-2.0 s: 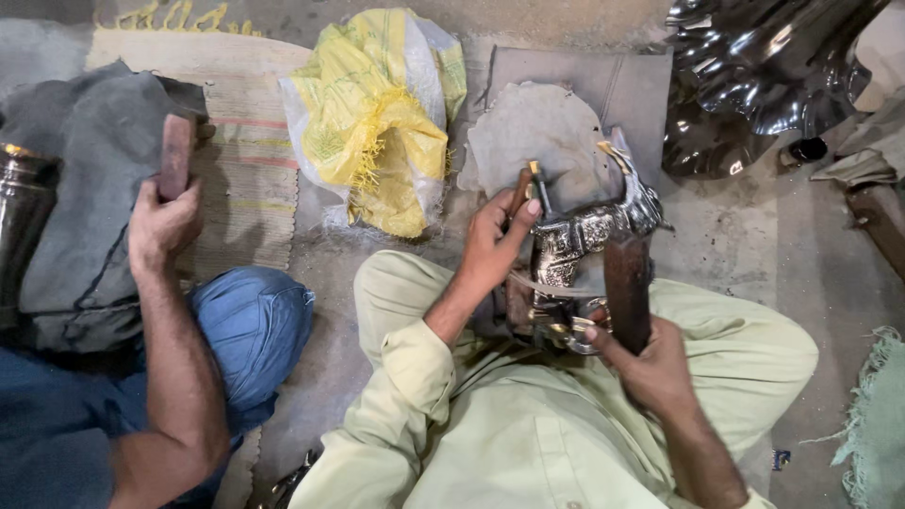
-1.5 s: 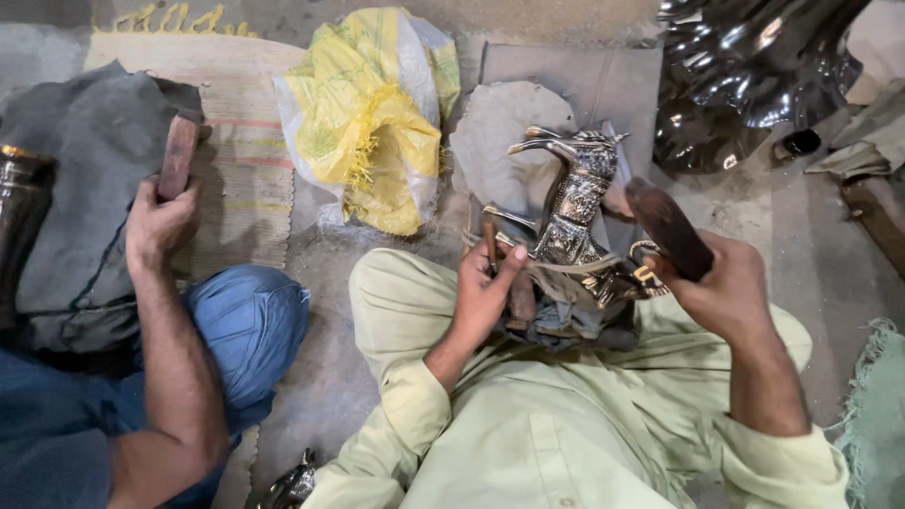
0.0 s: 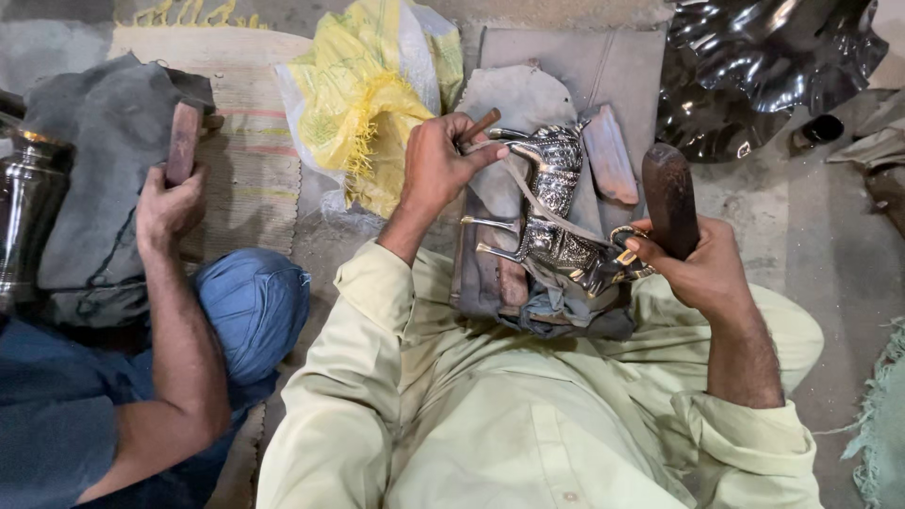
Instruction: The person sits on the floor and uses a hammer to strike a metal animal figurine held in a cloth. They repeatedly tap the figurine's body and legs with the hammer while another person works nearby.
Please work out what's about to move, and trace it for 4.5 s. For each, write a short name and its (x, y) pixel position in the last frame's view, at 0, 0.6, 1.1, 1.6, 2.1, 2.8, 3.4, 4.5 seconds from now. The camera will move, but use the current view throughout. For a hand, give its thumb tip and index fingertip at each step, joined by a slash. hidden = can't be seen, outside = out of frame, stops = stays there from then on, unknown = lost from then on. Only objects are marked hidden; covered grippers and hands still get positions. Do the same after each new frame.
dark wooden hammer stick: (673, 212) (721, 240) (725, 283) (703, 258) (690, 243) (740, 251) (725, 259) (747, 266)
small metal chisel: (474, 130) (422, 176) (455, 186) (563, 220) (568, 227) (586, 234) (595, 233) (600, 237)
beige holding strap: (532, 198) (527, 225) stops
left hand: (509, 150)/(479, 146) (430, 195)/(426, 178) (481, 220)/(471, 185) (561, 241)/(575, 210) (545, 243)/(570, 221) (555, 243)/(584, 220) (554, 241)/(596, 221) (552, 241)/(598, 226)
right hand: (634, 246)/(637, 229) (676, 249)/(677, 246) (704, 288)/(692, 270) (673, 292)/(695, 261) (751, 278)/(736, 230) (777, 270)/(771, 239) (766, 286)/(766, 252) (768, 286)/(774, 280)

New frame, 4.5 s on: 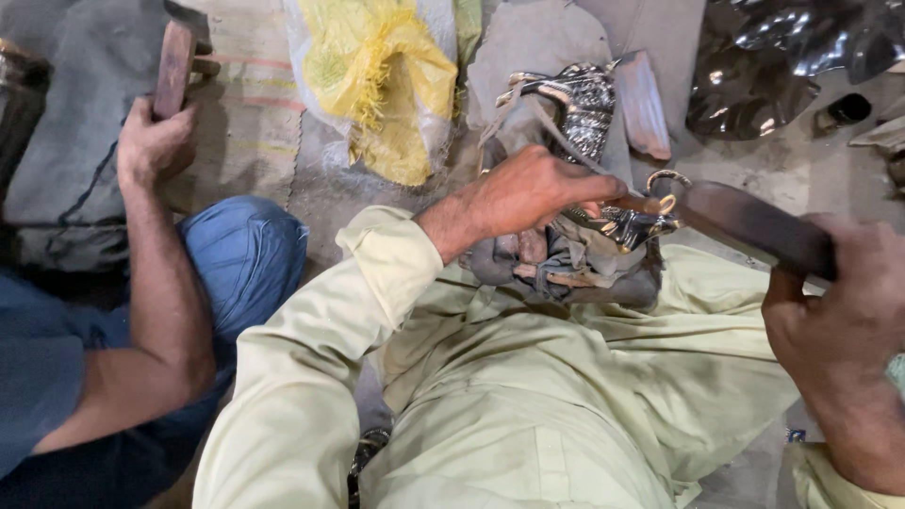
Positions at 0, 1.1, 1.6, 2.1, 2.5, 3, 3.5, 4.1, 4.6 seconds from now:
dark wooden hammer stick: (775, 238) (747, 239) (801, 247) (728, 245) (728, 155) (672, 110) (691, 120) (688, 141) (688, 125)
small metal chisel: (622, 202) (620, 187) (611, 193) (568, 150) (549, 172) (557, 176) (567, 178) (565, 188) (567, 186)
left hand: (569, 207)/(621, 189) (569, 191)/(617, 173) (584, 206)/(602, 183) (573, 187)/(565, 151) (560, 196)/(543, 167) (564, 197)/(551, 172) (566, 199)/(561, 165) (572, 206)/(560, 182) (575, 202)/(564, 178)
right hand: (797, 259)/(805, 253) (762, 268)/(781, 239) (760, 240)/(802, 217) (697, 266)/(707, 236) (696, 178)/(728, 135) (740, 125)/(718, 83) (761, 116)/(749, 67) (748, 163)/(739, 120) (774, 134)/(754, 88)

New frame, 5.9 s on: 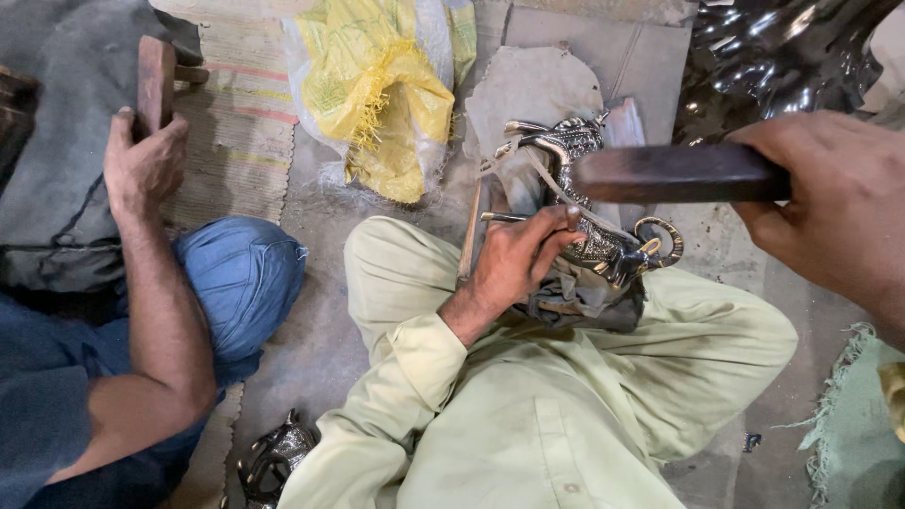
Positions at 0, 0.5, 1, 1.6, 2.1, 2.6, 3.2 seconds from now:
dark wooden hammer stick: (700, 174) (683, 194) (717, 169) (687, 192) (703, 186) (671, 189) (672, 181)
right hand: (731, 185)/(731, 150) (773, 201)/(752, 160) (762, 188)/(767, 158) (774, 195)/(759, 159) (733, 215)/(735, 178) (747, 193)/(731, 147) (758, 183)/(731, 142)

